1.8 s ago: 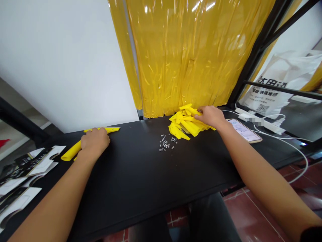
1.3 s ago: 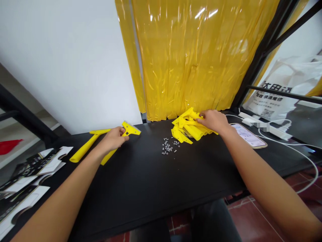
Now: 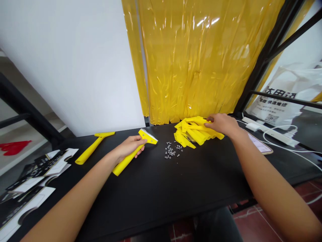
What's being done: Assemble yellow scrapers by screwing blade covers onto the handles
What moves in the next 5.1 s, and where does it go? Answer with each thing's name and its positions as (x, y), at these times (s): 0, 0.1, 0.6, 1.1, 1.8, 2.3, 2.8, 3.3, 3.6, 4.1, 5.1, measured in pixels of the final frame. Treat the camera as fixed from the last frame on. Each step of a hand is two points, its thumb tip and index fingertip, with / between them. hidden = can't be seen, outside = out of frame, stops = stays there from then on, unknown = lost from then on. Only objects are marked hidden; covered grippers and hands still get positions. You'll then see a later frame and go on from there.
yellow scraper: (132, 153) (134, 154) (139, 157) (139, 159) (141, 165) (144, 166) (141, 165) (138, 166) (134, 167) (138, 167) (145, 168)
small screwdriver: hidden hidden (217, 102) (178, 130) (173, 137) (173, 136) (172, 139) (170, 147) (168, 153) (165, 146) (174, 139)
left hand: (150, 142)/(145, 145) (151, 142)/(147, 146) (156, 145)/(155, 146) (158, 141)/(151, 148) (157, 142)/(153, 150) (159, 145)/(154, 154) (157, 144)/(153, 152) (157, 146)/(154, 153) (158, 150)/(156, 156) unknown
right hand: (206, 124)/(208, 121) (205, 123)/(209, 121) (214, 102)/(207, 99) (180, 128)/(176, 129) (173, 136)/(170, 137) (175, 131)/(176, 137) (173, 141)/(173, 141) (179, 147)/(172, 151) (181, 152)/(172, 157) (164, 145)/(161, 141) (171, 138)/(173, 133)

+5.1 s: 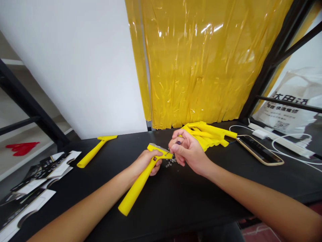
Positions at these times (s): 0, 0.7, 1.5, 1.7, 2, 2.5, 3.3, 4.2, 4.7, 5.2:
right hand: (172, 145)/(174, 140) (175, 139)/(169, 142) (176, 136)/(174, 141) (178, 135)/(170, 136) (177, 135)/(176, 137) (174, 140)/(173, 141) (173, 142)/(170, 141) (171, 142)/(174, 138) (169, 145)/(170, 140) (173, 140)/(170, 139)

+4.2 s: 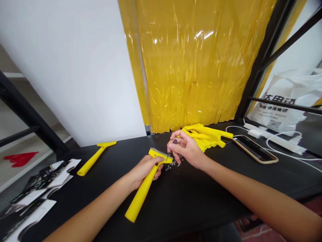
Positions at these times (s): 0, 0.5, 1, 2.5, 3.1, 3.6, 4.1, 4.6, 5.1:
yellow scraper: (146, 184) (148, 183) (148, 182) (152, 177) (152, 178) (151, 179) (149, 180) (149, 178) (151, 177)
left hand: (166, 157)/(161, 165) (167, 158)/(163, 166) (167, 159)/(163, 168) (162, 153)/(170, 157) (161, 150)/(170, 158) (163, 154)/(168, 155) (164, 156)/(168, 160) (164, 155)/(167, 158) (167, 157)/(169, 156)
right hand: (170, 145)/(172, 141) (168, 149)/(168, 143) (171, 143)/(168, 142) (174, 145)/(171, 144) (174, 144)/(170, 144) (169, 150)/(171, 146) (167, 156)/(164, 154) (173, 143)/(169, 144) (173, 141)/(170, 141)

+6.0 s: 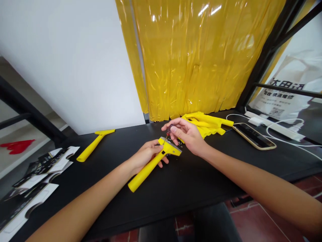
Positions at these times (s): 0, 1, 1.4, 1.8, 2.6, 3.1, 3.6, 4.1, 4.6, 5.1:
yellow scraper: (151, 164) (153, 164) (153, 164) (153, 164) (153, 164) (153, 164) (143, 154) (145, 152) stops
small screwdriver: (169, 132) (170, 133) (170, 132) (172, 131) (171, 131) (172, 131) (181, 122) hidden hidden hidden
metal scraper blade: hidden hidden hidden hidden hidden hidden (161, 130) (168, 141) (171, 144) (171, 142)
left hand: (167, 146)/(169, 144) (169, 147)/(170, 146) (169, 147)/(170, 147) (169, 147)/(168, 147) (169, 147)/(168, 147) (169, 146)/(168, 146) (158, 135)/(157, 135) (163, 151)/(163, 148) (162, 151)/(165, 150) (161, 149)/(162, 143)
right hand: (173, 128)/(171, 127) (172, 127)/(170, 127) (172, 127)/(172, 127) (176, 121)/(176, 123) (173, 125)/(168, 125) (176, 123)/(168, 122) (180, 124)/(173, 123) (165, 150)/(161, 133) (169, 158)/(162, 136) (170, 156)/(162, 131)

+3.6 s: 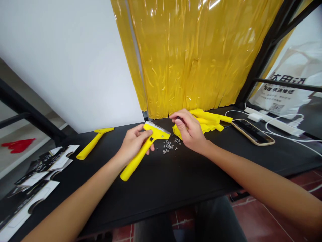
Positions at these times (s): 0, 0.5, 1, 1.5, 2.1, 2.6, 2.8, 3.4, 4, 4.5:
metal scraper blade: (159, 127) (166, 138) (169, 141) (169, 140) (176, 128) (182, 129) (181, 130) (175, 131) (176, 130) (181, 130)
left hand: (155, 133)/(155, 133) (161, 148)/(162, 145) (160, 149)/(164, 148) (160, 147)/(160, 141) (159, 145)/(160, 140) (158, 145)/(160, 140) (159, 145)/(160, 140) (160, 147)/(161, 144) (159, 147)/(161, 137) (156, 143)/(159, 136)
right hand: (177, 122)/(170, 120) (163, 147)/(159, 130) (167, 155)/(161, 134) (168, 153)/(161, 129) (175, 140)/(170, 120) (180, 137)/(179, 128) (180, 136)/(179, 131) (174, 150)/(166, 128) (174, 141)/(169, 120) (185, 123)/(194, 116)

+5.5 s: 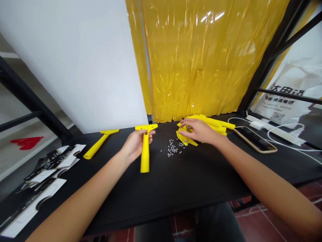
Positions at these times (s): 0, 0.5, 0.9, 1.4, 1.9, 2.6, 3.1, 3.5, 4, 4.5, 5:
yellow scraper: (145, 146) (168, 120) (197, 117) (195, 124) (195, 124) (198, 127) stops
yellow scraper: (99, 143) (99, 143) (99, 145) (112, 137) (138, 142) (147, 145) (149, 151) (149, 154) (150, 156) (150, 157) (151, 162)
small screwdriver: hidden hidden hidden hidden hidden (189, 118) (179, 128) (176, 131) (176, 132) (174, 133) (167, 129)
left hand: (149, 131)/(151, 130) (154, 128)/(152, 121) (119, 134)/(109, 132) (121, 132)/(119, 134) (147, 128)/(146, 136) (155, 129)/(160, 133) (161, 139)/(157, 139) (164, 139)/(160, 143) (166, 140)/(161, 144) (166, 141)/(161, 146) (169, 142)/(164, 150)
right hand: (180, 134)/(180, 131) (169, 143)/(174, 144) (200, 122)/(204, 122) (199, 128)/(203, 127) (195, 127)/(202, 124) (186, 122)/(182, 120) (186, 124)/(183, 124) (179, 131)/(174, 131) (178, 132)/(173, 133) (176, 134)/(171, 134) (167, 115)/(165, 128)

